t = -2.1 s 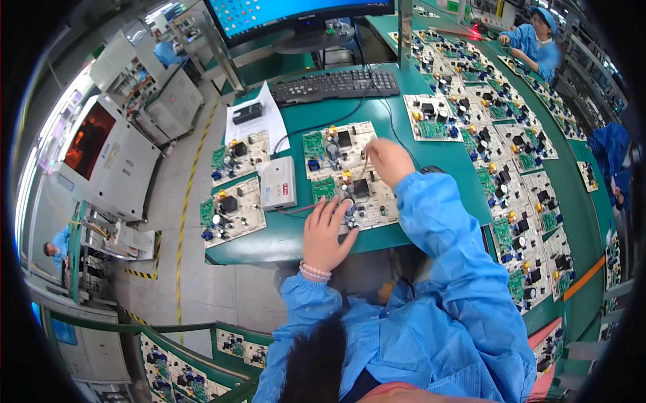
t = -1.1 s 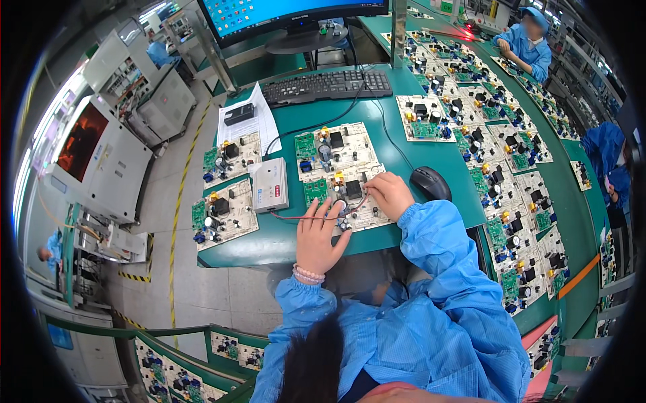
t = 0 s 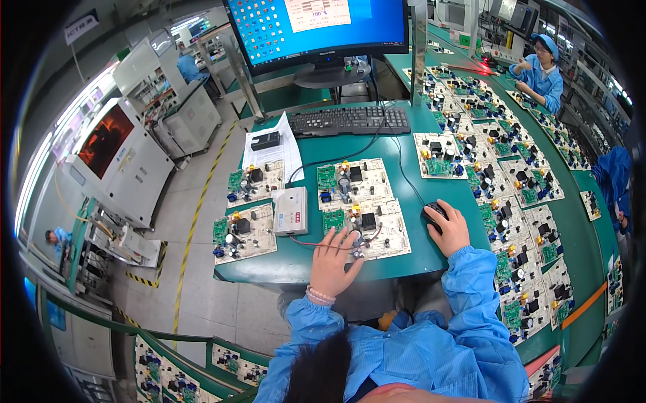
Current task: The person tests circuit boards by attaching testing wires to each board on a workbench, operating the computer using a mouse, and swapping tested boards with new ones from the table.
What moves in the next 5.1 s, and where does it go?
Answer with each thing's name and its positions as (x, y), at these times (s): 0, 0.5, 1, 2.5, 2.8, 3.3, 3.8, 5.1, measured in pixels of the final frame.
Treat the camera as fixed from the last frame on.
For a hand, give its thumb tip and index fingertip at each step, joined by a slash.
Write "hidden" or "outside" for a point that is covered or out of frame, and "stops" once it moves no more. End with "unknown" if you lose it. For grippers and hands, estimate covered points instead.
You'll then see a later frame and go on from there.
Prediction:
cream and green circuit board: (353, 182) (353, 182) (353, 182) (347, 185) (350, 182) (533, 143) (581, 347) hidden
cream and green circuit board: (367, 231) (367, 231) (367, 231) (367, 231) (367, 231) (367, 231) (367, 231) (372, 199)
cream and green circuit board: (546, 184) (546, 184) (546, 184) (546, 184) (546, 184) (546, 184) (546, 184) (587, 194)
left hand: (359, 260)/(355, 234) (359, 260)/(355, 234) (359, 260)/(355, 234) (361, 259)/(357, 233) (363, 258)/(358, 232) (346, 259)/(341, 231) (338, 242)/(340, 215) (346, 229)/(347, 201)
right hand: (431, 228)/(428, 209) (432, 228)/(429, 209) (431, 228)/(428, 209) (377, 182)/(369, 177) (364, 179)/(357, 161) (522, 157)/(528, 149) (589, 344)/(588, 347) (571, 225)/(578, 206)

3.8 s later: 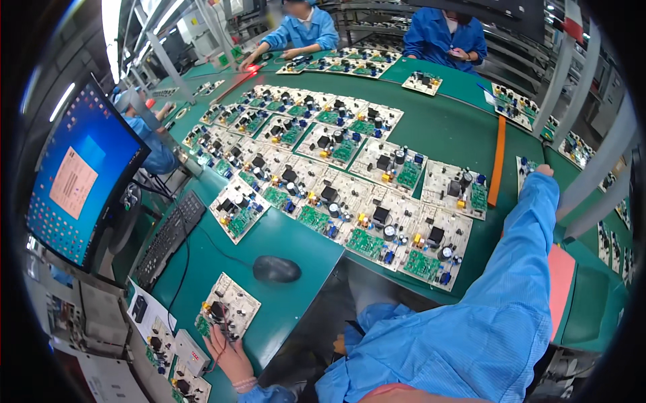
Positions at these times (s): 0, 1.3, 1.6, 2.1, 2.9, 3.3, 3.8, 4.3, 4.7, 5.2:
cream and green circuit board: (228, 310) (216, 300) (214, 310) (215, 310) (196, 307) stops
cream and green circuit board: (376, 121) (404, 107) (343, 204) (258, 360) (230, 345) (233, 336) stops
left hand: (237, 345)/(214, 328) (230, 332)/(207, 315) (231, 332)/(205, 319) (222, 339)/(208, 326) (228, 336)/(209, 327) (228, 337)/(208, 329) (217, 359)/(202, 354) (204, 348)/(189, 349) (213, 355)/(201, 350) unknown
right hand: (532, 165)/(535, 166) (412, 125)/(404, 104) (372, 206)/(345, 182) (282, 375)/(261, 360) (232, 327)/(221, 310) (229, 297)/(223, 275) (234, 298)/(224, 285) stops

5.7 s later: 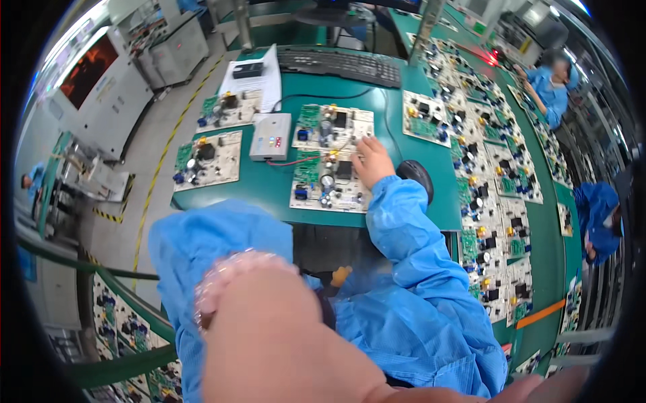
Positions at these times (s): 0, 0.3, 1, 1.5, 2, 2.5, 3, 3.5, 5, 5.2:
red and black test wire: (314, 157) (314, 157) (314, 157) (307, 155) (311, 150) (306, 192) (304, 189) (307, 183) stops
left hand: outside outside outside (313, 214)/(319, 190) (315, 213)/(319, 186) unknown
right hand: (348, 157)/(353, 143) (340, 160)/(344, 146) (345, 160)/(350, 146) (337, 141)/(338, 132) (360, 119)/(362, 117) (355, 180)/(354, 176) (354, 180)/(352, 177) (397, 190)/(398, 167) stops

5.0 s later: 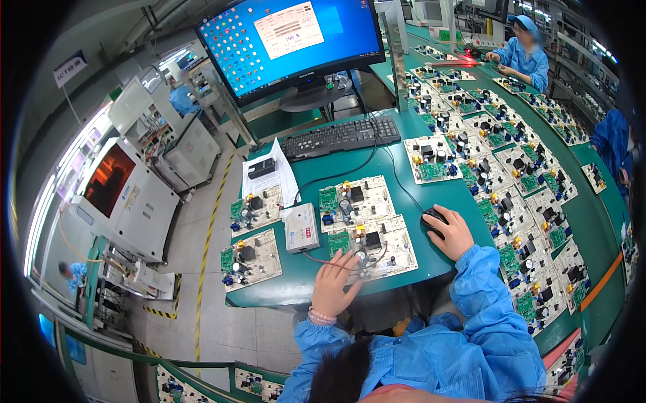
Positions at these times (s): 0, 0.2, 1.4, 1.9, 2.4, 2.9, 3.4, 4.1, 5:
cream and green circuit board: (355, 204) (355, 204) (524, 141) (605, 307) hidden hidden hidden hidden hidden
cream and green circuit board: (372, 250) (372, 250) (372, 250) (372, 250) (368, 227) (367, 220) (368, 217) (360, 209) (360, 209)
cream and green circuit board: hidden hidden hidden (551, 191) (557, 202) (585, 220) (558, 164) (384, 272) (375, 261)
right hand: (433, 234)/(427, 217) (433, 234)/(427, 217) (524, 159)/(531, 150) unknown

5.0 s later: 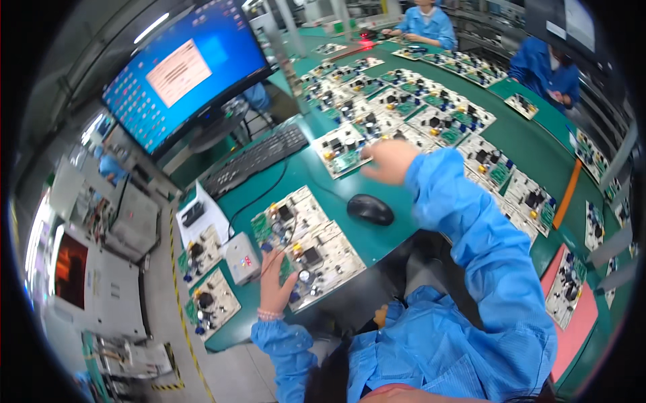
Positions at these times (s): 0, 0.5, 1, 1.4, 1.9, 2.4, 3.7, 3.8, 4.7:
right hand: (368, 172)/(372, 161) (473, 130)/(486, 132) (461, 122)/(476, 118) (448, 111)/(454, 106) (348, 158)/(346, 153) (298, 212)/(293, 207) (291, 218)/(289, 210) stops

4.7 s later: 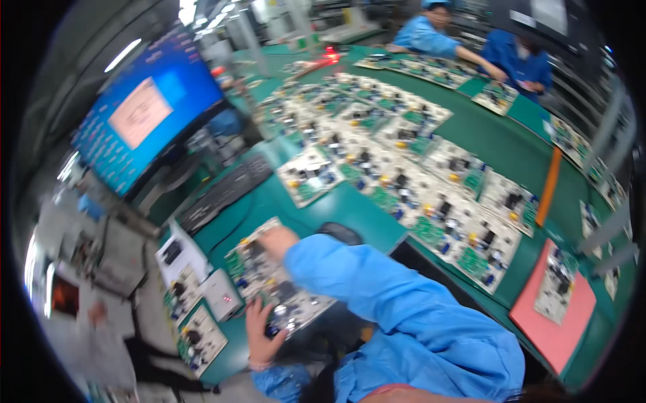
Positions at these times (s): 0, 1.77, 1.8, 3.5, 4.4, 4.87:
red and black test wire: (259, 292) (272, 324) stops
left hand: (289, 331)/(272, 305) (305, 328)/(280, 297) (306, 329)/(282, 298) unknown
right hand: (270, 247)/(267, 241) (317, 272)/(305, 262) (322, 264)/(311, 251) unknown

